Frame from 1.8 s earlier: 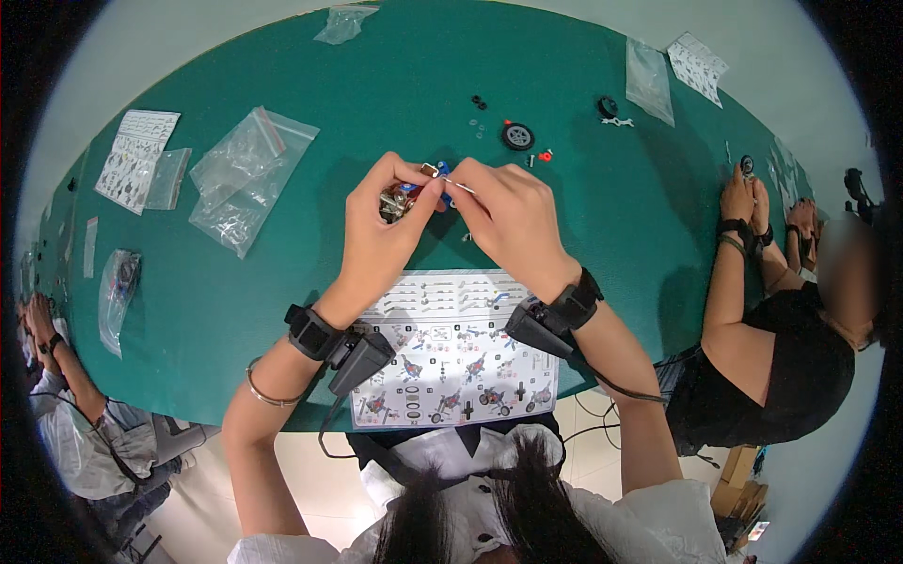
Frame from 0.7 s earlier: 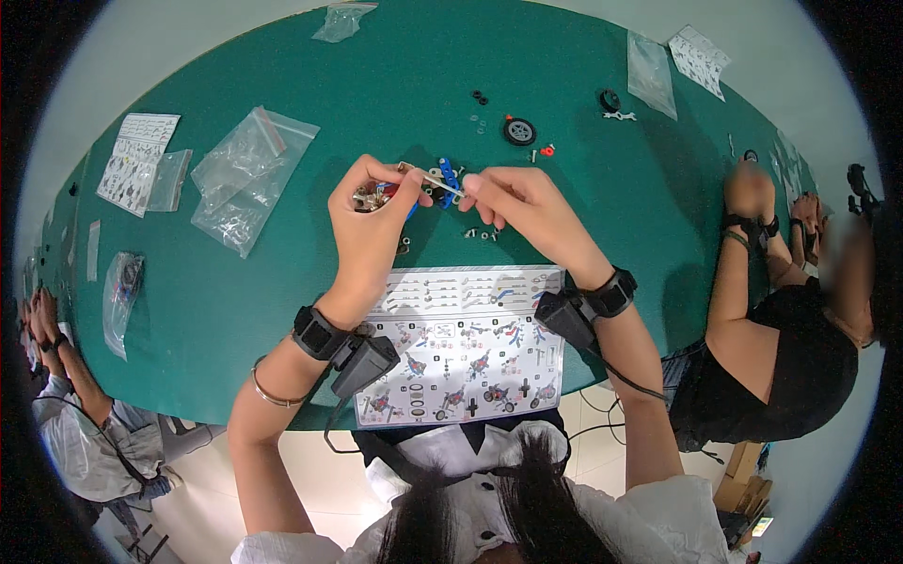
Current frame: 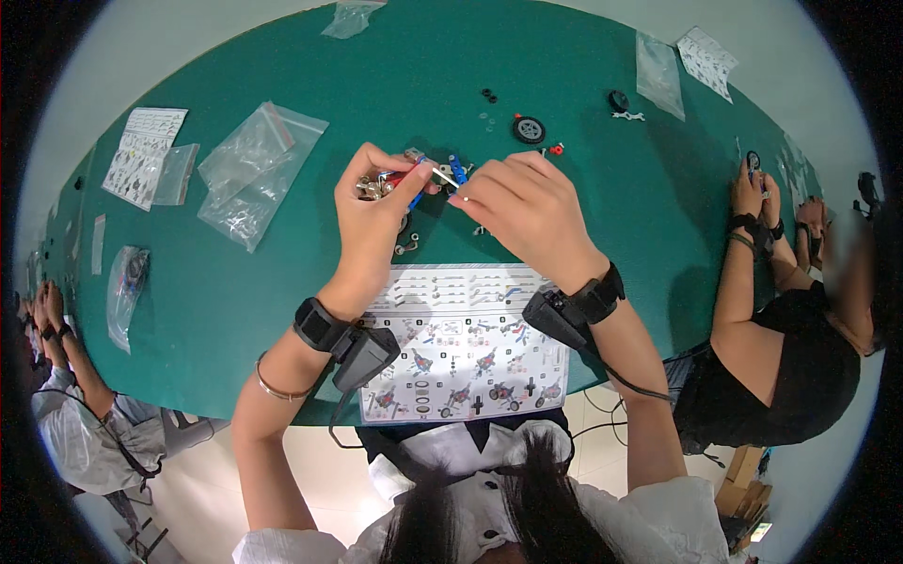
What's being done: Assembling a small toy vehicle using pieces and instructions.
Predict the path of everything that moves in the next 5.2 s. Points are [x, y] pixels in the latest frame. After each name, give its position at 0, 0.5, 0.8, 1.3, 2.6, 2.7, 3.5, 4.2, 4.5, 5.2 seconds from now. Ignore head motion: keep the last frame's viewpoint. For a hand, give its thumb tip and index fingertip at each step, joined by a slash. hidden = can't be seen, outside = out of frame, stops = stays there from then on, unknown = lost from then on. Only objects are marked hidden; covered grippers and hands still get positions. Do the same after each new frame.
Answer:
partly assembled toy vehicle: [389, 183] [388, 186] [396, 185] [400, 187] [395, 187] [394, 186] [392, 184] [408, 189] [410, 189] [399, 189]
left hand: [428, 166]/[409, 174] [430, 169]/[410, 176] [437, 171]/[418, 177] [445, 176]/[423, 179] [435, 170]/[436, 161] [433, 169]/[434, 161] [430, 167]/[429, 153] [446, 178]/[440, 156] [445, 182]/[442, 163] [440, 177]/[437, 166]
right hand: [460, 206]/[470, 193] [461, 190]/[452, 211] [467, 187]/[475, 184] [458, 188]/[457, 202] [458, 186]/[464, 177] [455, 187]/[463, 178] [474, 188]/[463, 169] [481, 197]/[486, 192] [483, 191]/[489, 185] [492, 170]/[480, 200]

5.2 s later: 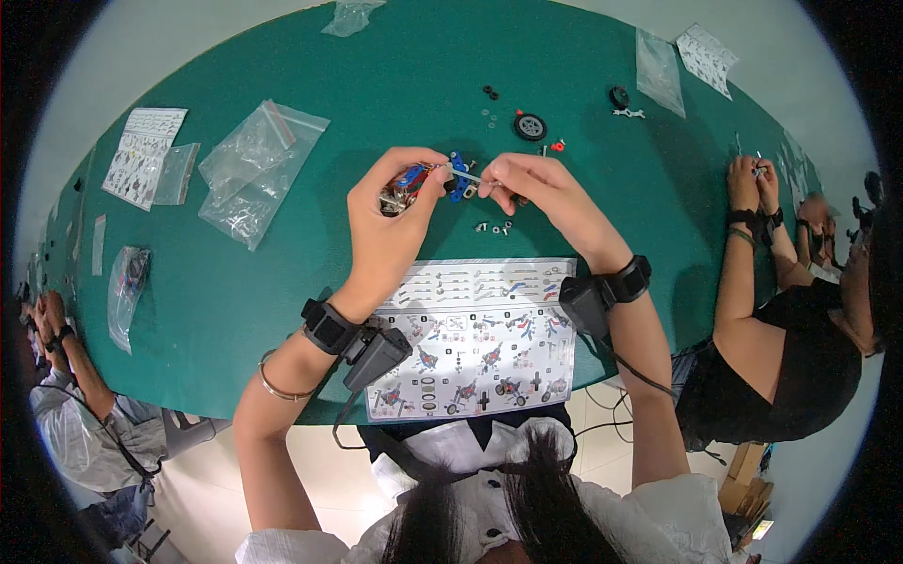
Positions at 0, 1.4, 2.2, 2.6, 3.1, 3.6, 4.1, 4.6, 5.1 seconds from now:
silver hex key: [468, 176] [464, 174] [459, 171] [452, 177] [456, 176] [467, 180] [467, 177] [463, 175] [500, 269]
left hand: [444, 173]/[441, 162] [446, 175]/[444, 160] [441, 170]/[440, 156] [437, 176]/[438, 161] [441, 178]/[442, 165] [438, 176]/[438, 165] [435, 174]/[435, 163] [438, 175]/[440, 163] [442, 174]/[437, 144]
right hand: [496, 167]/[484, 196] [479, 186]/[491, 179] [476, 187]/[481, 177] [470, 194]/[463, 201] [469, 195]/[484, 191] [477, 169]/[464, 216] [462, 191]/[453, 207] [468, 180]/[462, 200] [489, 226]/[502, 216]

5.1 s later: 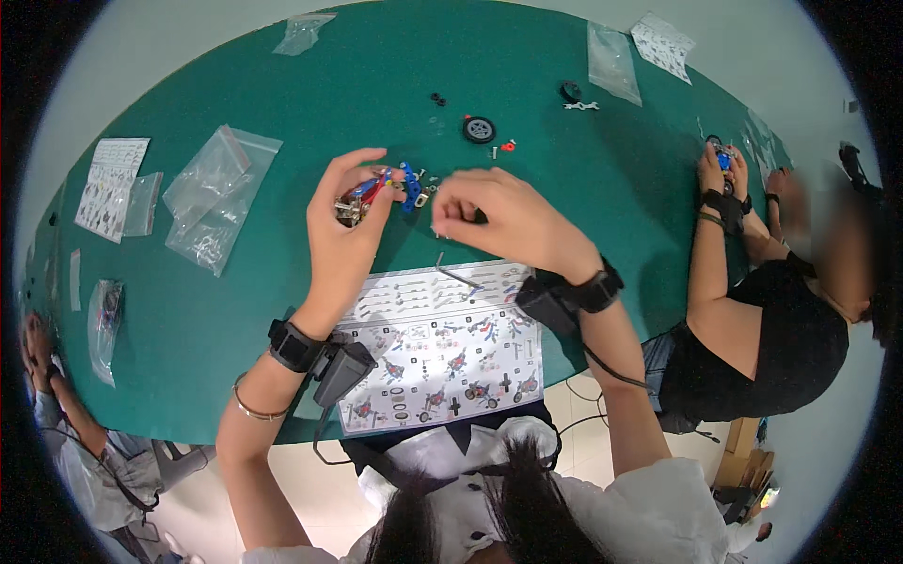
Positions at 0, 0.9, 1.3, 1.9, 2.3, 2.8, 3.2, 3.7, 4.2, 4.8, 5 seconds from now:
partly assembled toy vehicle: [364, 195] [379, 196] [387, 193] [395, 209] [394, 207] [384, 206] [374, 207] [382, 218] [369, 212] [363, 205] [361, 206]
silver hex key: [456, 275] [435, 209] [432, 160] [424, 171] [446, 181] [442, 184] [412, 185] [416, 188] [420, 192] [416, 179] [410, 183]
left hand: [390, 186]/[384, 157] [407, 197]/[402, 162] [403, 205]/[399, 150] [391, 180]/[401, 155] [402, 187]/[413, 166] [409, 197]/[411, 177] [404, 196]/[402, 177] [401, 196]/[404, 179] [394, 191]/[396, 179] [392, 185]/[391, 168] [393, 185]/[393, 167]
right hand: [441, 233]/[453, 222] [453, 234]/[460, 214] [443, 188]/[448, 170] [437, 180]/[437, 172] [432, 188]/[437, 179] [430, 190]/[439, 182] [413, 197]/[427, 193] [411, 195]/[417, 195] [432, 170]/[421, 197] [436, 195]/[427, 183] [439, 199]/[424, 177]

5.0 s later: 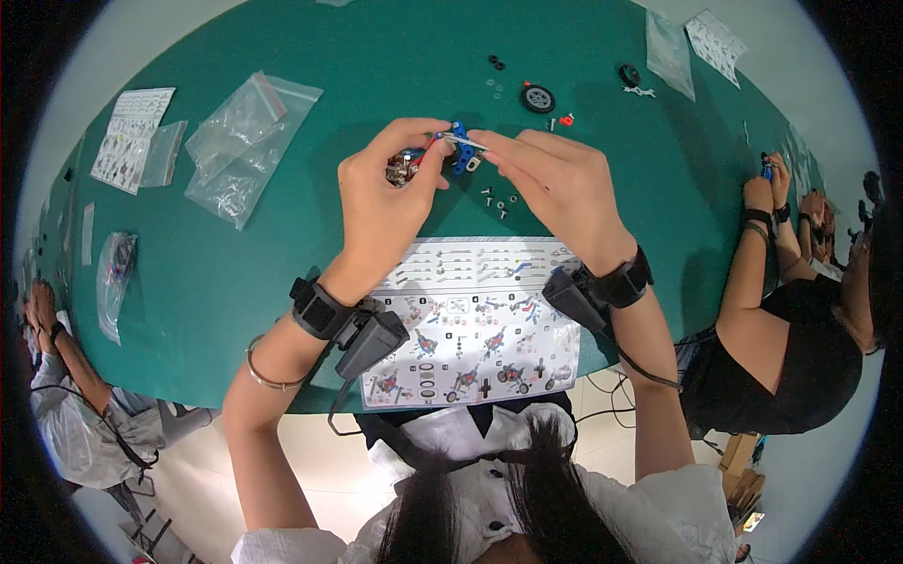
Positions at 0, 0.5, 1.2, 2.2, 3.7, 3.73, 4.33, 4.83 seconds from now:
right hand: [495, 164]/[481, 138] [494, 169]/[502, 161] [495, 160]/[506, 153] [499, 173]/[475, 150] [498, 165]/[481, 151] [497, 158]/[482, 144] [498, 154]/[487, 133] [495, 165]/[502, 162]

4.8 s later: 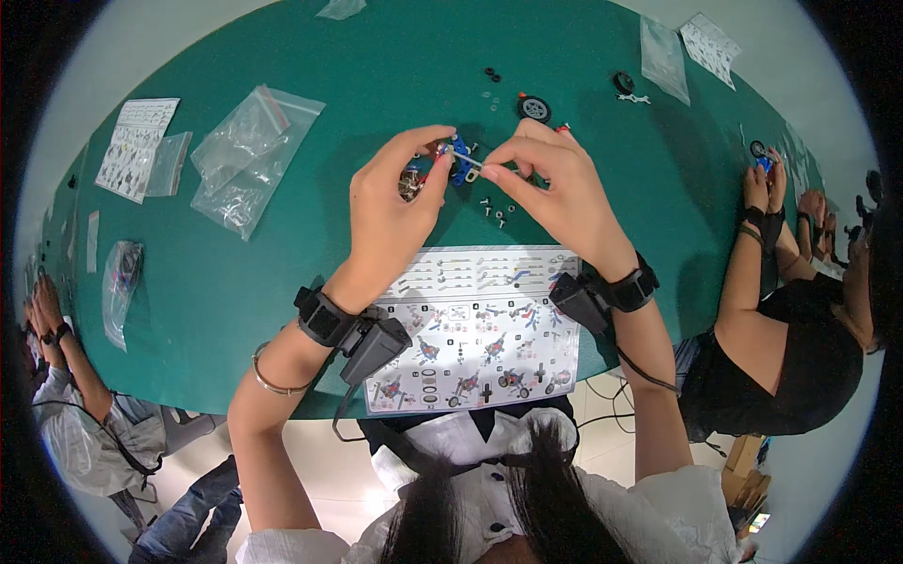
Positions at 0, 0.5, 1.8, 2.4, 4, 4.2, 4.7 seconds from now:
silver hex key: [468, 159] [469, 156] [484, 191] [463, 157] [472, 171] [470, 169] [465, 161]
right hand: [491, 176]/[498, 173] [489, 166]/[497, 157] [501, 165]/[480, 157] [482, 177]/[476, 187] [481, 196]/[481, 186] [479, 190]/[478, 185] [499, 179]/[475, 156]

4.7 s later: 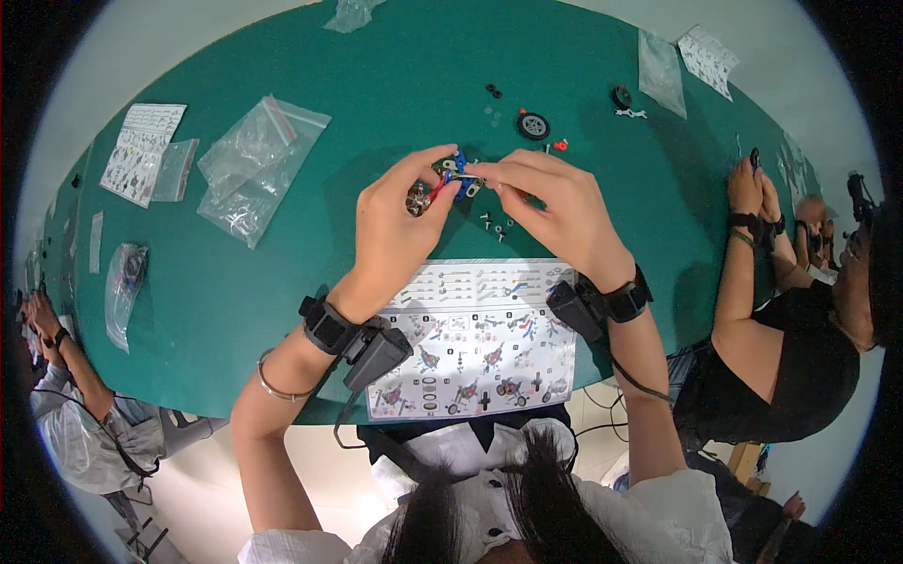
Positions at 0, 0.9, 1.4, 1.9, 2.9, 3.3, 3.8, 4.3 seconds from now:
left hand: [450, 189]/[451, 167] [449, 185]/[448, 170] [450, 197]/[450, 183] [439, 188]/[443, 144] [445, 182]/[444, 171] [443, 183]/[445, 166] [442, 185]/[443, 176] [442, 182]/[443, 165]

